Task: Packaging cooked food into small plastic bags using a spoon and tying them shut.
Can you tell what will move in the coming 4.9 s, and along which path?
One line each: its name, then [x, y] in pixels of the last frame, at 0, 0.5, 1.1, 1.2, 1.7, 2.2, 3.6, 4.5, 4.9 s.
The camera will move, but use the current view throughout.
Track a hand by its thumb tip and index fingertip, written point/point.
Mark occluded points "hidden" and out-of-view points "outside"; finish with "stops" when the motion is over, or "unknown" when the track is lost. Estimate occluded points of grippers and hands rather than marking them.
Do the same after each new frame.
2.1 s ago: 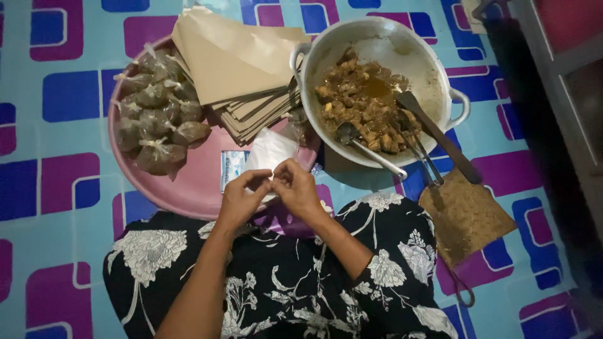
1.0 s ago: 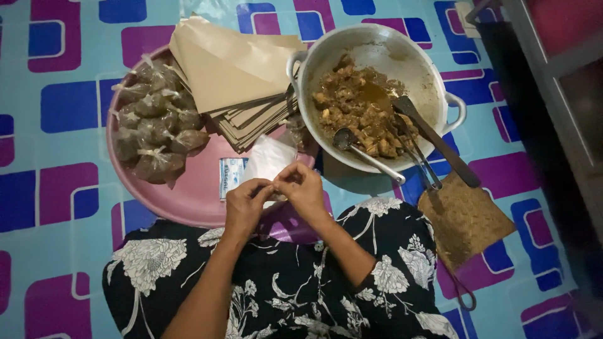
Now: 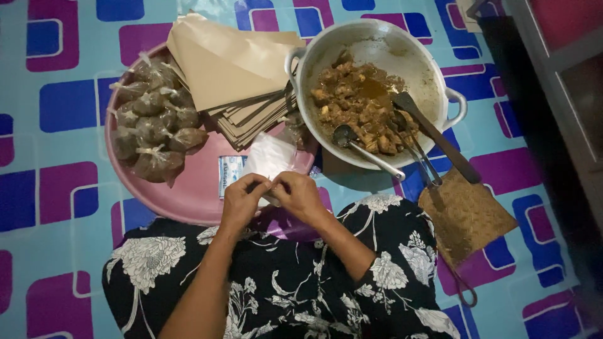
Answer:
small clear plastic bag with food: [271, 195] [264, 194] [272, 201] [271, 203] [269, 203] [266, 197] [267, 213] [269, 217] [276, 207]
left hand: [270, 185]/[270, 184] [264, 186]/[266, 182] [270, 189]/[271, 186] [267, 187]/[269, 185] [268, 187]/[268, 186] [266, 186]/[267, 184] [268, 201]/[272, 198] [269, 204]/[272, 203] [271, 194]/[273, 192]
right hand: [274, 188]/[272, 187] [266, 192]/[271, 194] [276, 189]/[275, 189] [275, 189]/[274, 188] [270, 193]/[270, 180] [270, 188]/[266, 186] [269, 204]/[266, 203] [271, 207]/[267, 210] [274, 196]/[273, 187]

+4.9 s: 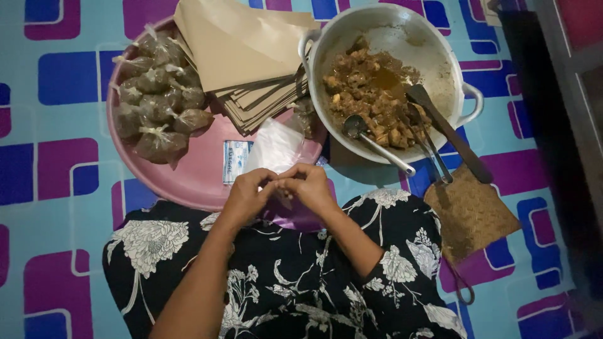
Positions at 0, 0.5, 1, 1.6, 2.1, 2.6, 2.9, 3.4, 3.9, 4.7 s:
left hand: [278, 183]/[280, 181] [281, 179]/[280, 180] [280, 181]/[278, 181] [280, 181]/[277, 181] [277, 187]/[268, 188] [279, 192]/[274, 187] [278, 189]/[275, 186] stops

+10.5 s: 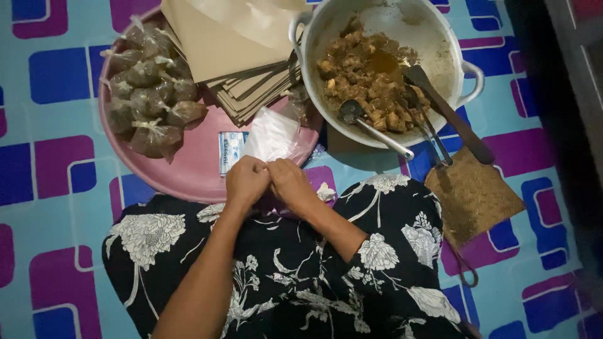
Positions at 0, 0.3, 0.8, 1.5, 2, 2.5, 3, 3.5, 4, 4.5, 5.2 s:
small clear plastic bag with food: hidden hidden [275, 185] [271, 175] [269, 165] [271, 166] [274, 175] [273, 173] [274, 175] [273, 172] [279, 171]
right hand: [273, 179]/[272, 175] [272, 176]/[269, 173] [283, 170]/[280, 167] [275, 167]/[272, 162] [271, 171]/[271, 167] [276, 174]/[274, 172] [276, 171]/[275, 172] [276, 170]/[276, 171] [275, 171]/[274, 171] [277, 171]/[276, 167] [284, 170]/[286, 161]

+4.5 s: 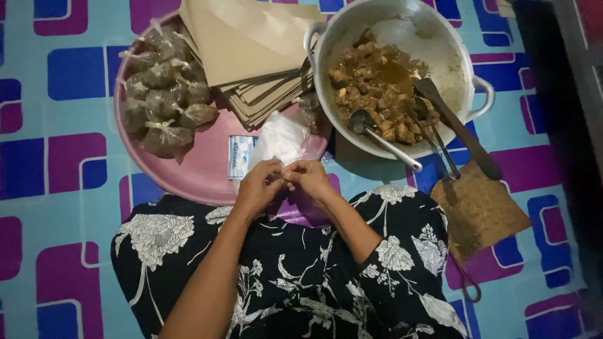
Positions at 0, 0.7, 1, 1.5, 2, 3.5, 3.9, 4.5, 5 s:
small clear plastic bag with food: [282, 176] [287, 176] [281, 184] [279, 185] [273, 170] [270, 195] [285, 191] stops
left hand: [282, 182]/[283, 170] [283, 176]/[282, 172] [281, 173]/[279, 170] [277, 169]/[276, 168] [278, 170]/[274, 168] [277, 187]/[279, 184] [283, 185]/[280, 186] stops
right hand: [285, 175]/[284, 172] [292, 175]/[294, 166] [285, 173]/[286, 169] [281, 175]/[281, 176] [284, 178]/[283, 171] [280, 185]/[278, 181] [291, 184]/[291, 179] [287, 184]/[287, 180] [286, 186]/[283, 187]

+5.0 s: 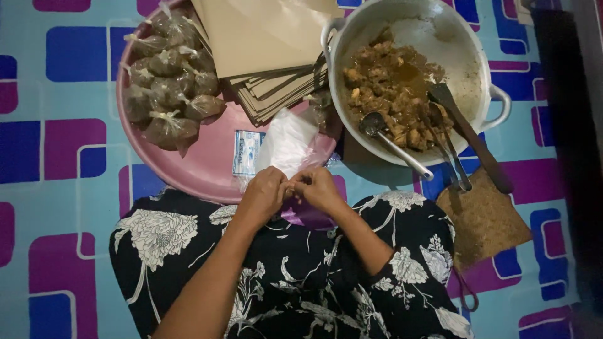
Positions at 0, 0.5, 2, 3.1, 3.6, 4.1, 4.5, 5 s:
small clear plastic bag with food: [287, 193] [286, 196] [288, 191] [283, 188] [282, 183] [281, 181] [282, 183] [281, 189]

